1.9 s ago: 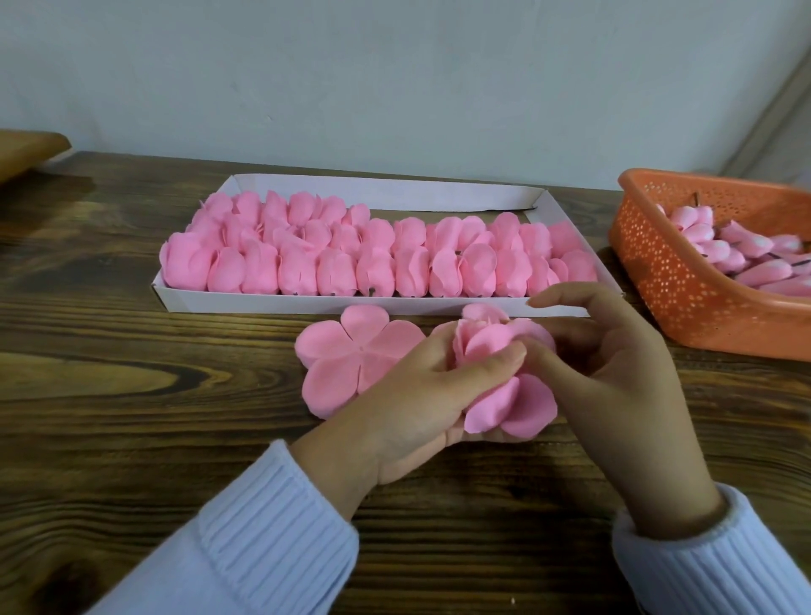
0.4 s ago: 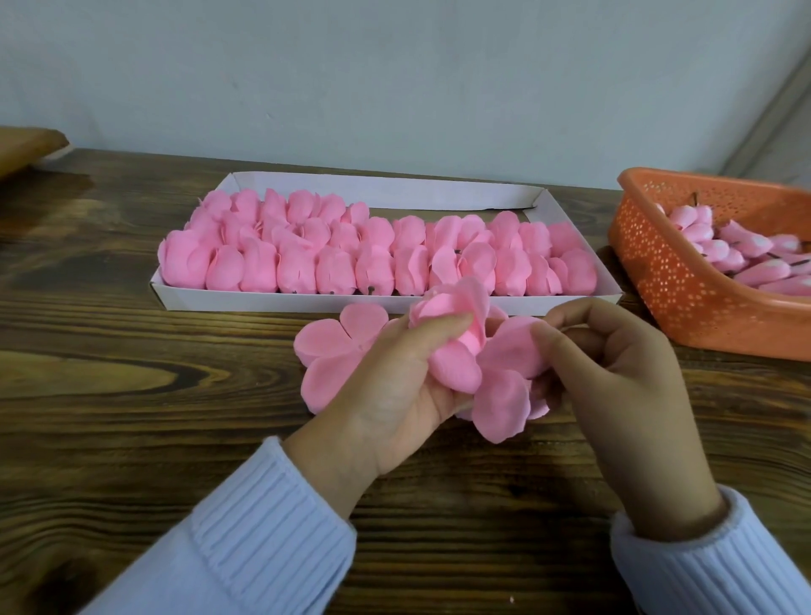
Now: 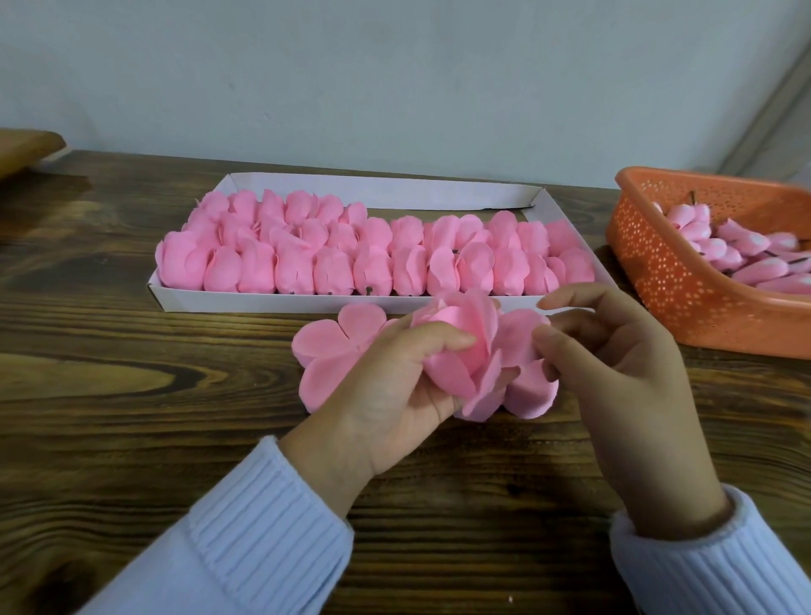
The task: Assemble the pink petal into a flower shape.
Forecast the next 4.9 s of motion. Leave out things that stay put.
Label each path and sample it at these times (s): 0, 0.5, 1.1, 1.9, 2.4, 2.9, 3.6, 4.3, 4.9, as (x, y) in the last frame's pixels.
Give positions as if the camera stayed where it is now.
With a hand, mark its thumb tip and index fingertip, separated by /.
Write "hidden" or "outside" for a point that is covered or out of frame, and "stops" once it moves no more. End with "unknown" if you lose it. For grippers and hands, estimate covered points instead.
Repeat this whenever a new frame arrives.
pink foam rose: (474, 351) (481, 355) (490, 364) (458, 334) (466, 333) (472, 335) (480, 344) (494, 335) (493, 350)
left hand: (484, 345)/(503, 297) (491, 351)/(511, 324) (502, 367)/(525, 347) (463, 325)/(479, 307) (466, 330)/(484, 305) (475, 335)/(488, 313) (492, 350)/(516, 330) (514, 383)/(515, 335) (536, 389)/(525, 340)
right hand: (538, 332)/(535, 309) (523, 346)/(514, 346) (518, 329)/(526, 347) (476, 371)/(489, 383) (508, 344)/(505, 355) (505, 338)/(499, 327) (522, 337)/(529, 307) (539, 326)/(548, 302) (517, 338)/(536, 300)

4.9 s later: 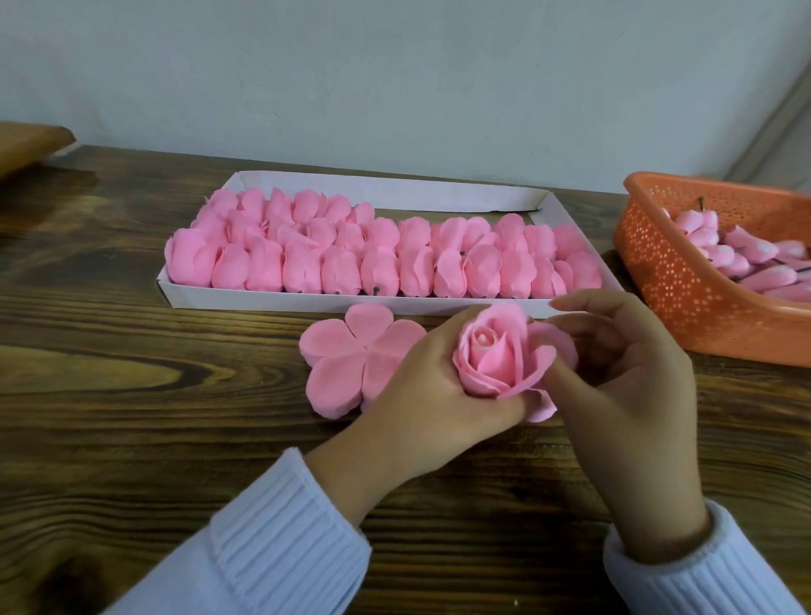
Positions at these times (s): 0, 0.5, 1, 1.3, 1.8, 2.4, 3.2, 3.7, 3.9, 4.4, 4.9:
pink foam rose: (502, 353) (499, 355) (481, 327) (463, 316) (465, 314) (474, 329) (466, 326) (462, 330) (458, 331) (461, 331) (451, 334)
left hand: (545, 393)/(534, 343) (541, 394)/(543, 351) (515, 354)/(526, 337) (525, 347)/(508, 344) (517, 345)/(511, 289) (530, 367)/(526, 332) (538, 344)/(535, 317) (536, 345)/(547, 333) (546, 354)/(532, 343) (539, 348)/(548, 341) (534, 343)/(538, 337)
right hand: (526, 341)/(547, 304) (539, 331)/(553, 298) (562, 319)/(556, 294) (470, 366)/(461, 389) (482, 364)/(481, 396) (480, 367)/(439, 341) (483, 357)/(438, 328) (484, 337)/(443, 346) (491, 352)/(440, 328) (482, 345)/(433, 340) (488, 354)/(437, 340)

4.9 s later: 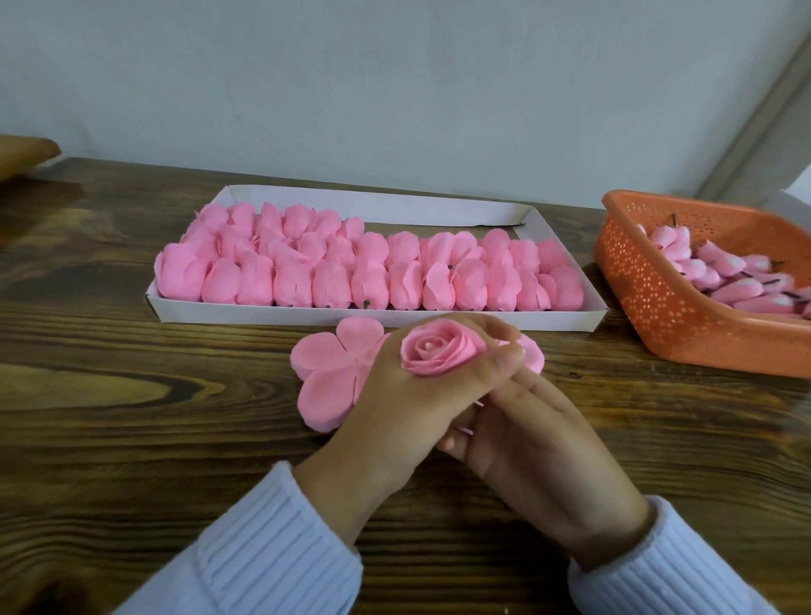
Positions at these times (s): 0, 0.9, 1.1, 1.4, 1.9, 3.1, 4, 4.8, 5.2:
left hand: (519, 357)/(524, 350) (532, 370)/(529, 365) (525, 365)/(518, 367) (519, 358)/(508, 368) (530, 369)/(537, 364) (519, 349)/(522, 369) (510, 334)/(516, 350) (514, 342)/(521, 342) (514, 342)/(526, 347)
right hand: (476, 367)/(427, 354) (469, 362)/(422, 378) (470, 371)/(427, 356) (463, 374)/(421, 352) (469, 353)/(422, 370) (466, 369)/(419, 358) (467, 379)/(423, 349) (469, 376)/(431, 338) (473, 373)/(428, 367)

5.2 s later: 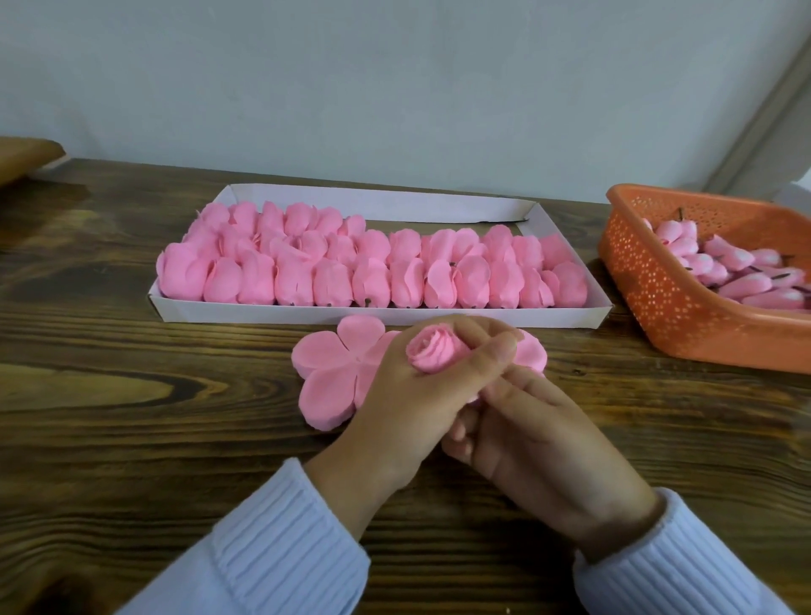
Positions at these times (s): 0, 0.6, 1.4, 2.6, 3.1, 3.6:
left hand: (514, 340)/(526, 345) (510, 318)/(525, 333) (505, 314)/(516, 349) (504, 328)/(519, 333) (497, 329)/(507, 370) (497, 336)/(493, 379)
right hand: (472, 372)/(428, 366) (464, 376)/(420, 346) (463, 378)/(423, 358) (467, 361)/(422, 367) (459, 361)/(434, 383) (453, 374)/(416, 363)

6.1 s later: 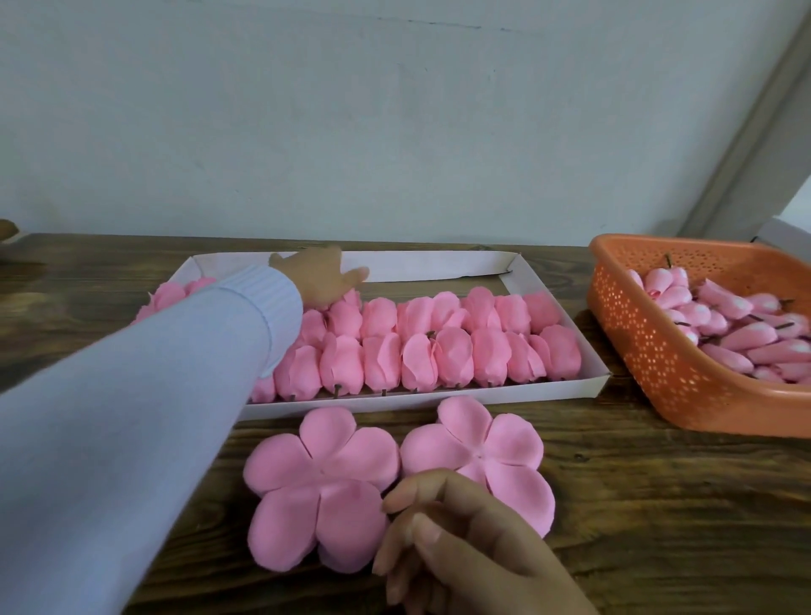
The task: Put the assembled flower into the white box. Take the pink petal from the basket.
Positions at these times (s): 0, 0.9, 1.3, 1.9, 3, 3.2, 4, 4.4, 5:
pink five-lobed petal sheet: (479, 457) (484, 484) (479, 485) (469, 490) (445, 451) (434, 438) (406, 441) (422, 454) (434, 468)
left hand: (362, 264)/(331, 269) (444, 420)/(433, 415) (442, 427)/(431, 421) (437, 425)/(434, 431) (451, 424)/(473, 405) (442, 422)/(464, 407) (429, 411)/(454, 391) (443, 414)/(422, 400) (434, 435)/(441, 423)
right hand: (405, 552)/(373, 532) (558, 451)/(575, 416) (548, 453)/(564, 415) (548, 456)/(563, 418) (518, 380)/(523, 399) (686, 247)/(700, 256) (669, 321)/(646, 307) (682, 289)/(680, 301) (493, 394)/(471, 377)

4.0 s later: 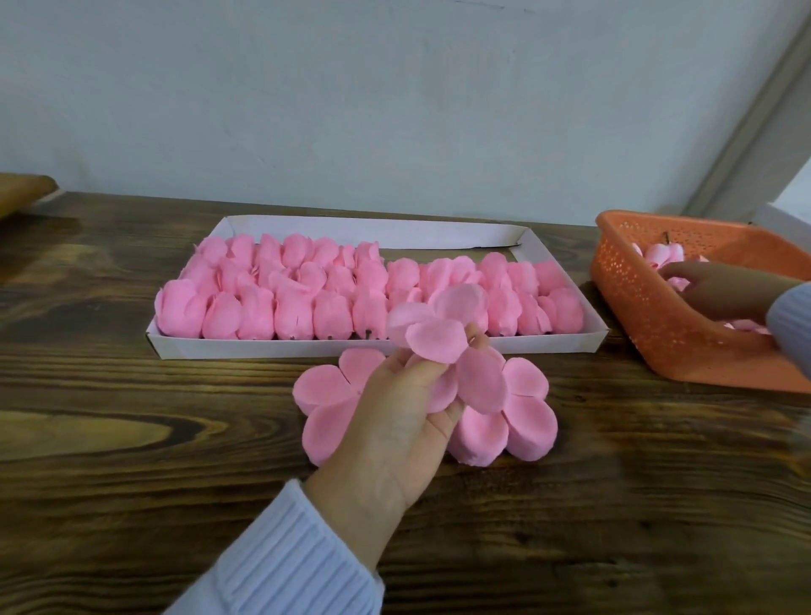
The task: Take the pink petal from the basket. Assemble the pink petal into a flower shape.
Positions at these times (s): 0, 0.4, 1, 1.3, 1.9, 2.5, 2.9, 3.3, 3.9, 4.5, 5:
pink five-lobed petal sheet: (454, 340) (463, 355) (470, 370) (453, 358) (478, 349) (466, 386) (478, 381) (437, 361) (471, 391) (480, 398) (489, 393)
pink bud with stem: hidden hidden (526, 277) (511, 330) (503, 345) hidden hidden hidden hidden hidden hidden
left hand: (461, 336)/(479, 325) (470, 344)/(452, 333) (459, 364)/(468, 351) (430, 346)/(446, 332) (494, 344)/(512, 319) (501, 335)/(474, 289) (523, 383)/(507, 322) (477, 341)/(464, 318) (521, 411)/(491, 311) (531, 411)/(507, 334) (540, 424)/(526, 350)
right hand: (664, 289)/(644, 278) (677, 260)/(675, 270) (522, 309)/(506, 293) (474, 351)/(500, 304) (476, 356)/(478, 322) (446, 380)/(414, 370) (456, 381)/(418, 348) (461, 388)/(444, 362) (468, 371)/(466, 365) (490, 366)/(494, 376) (495, 353)/(471, 357)

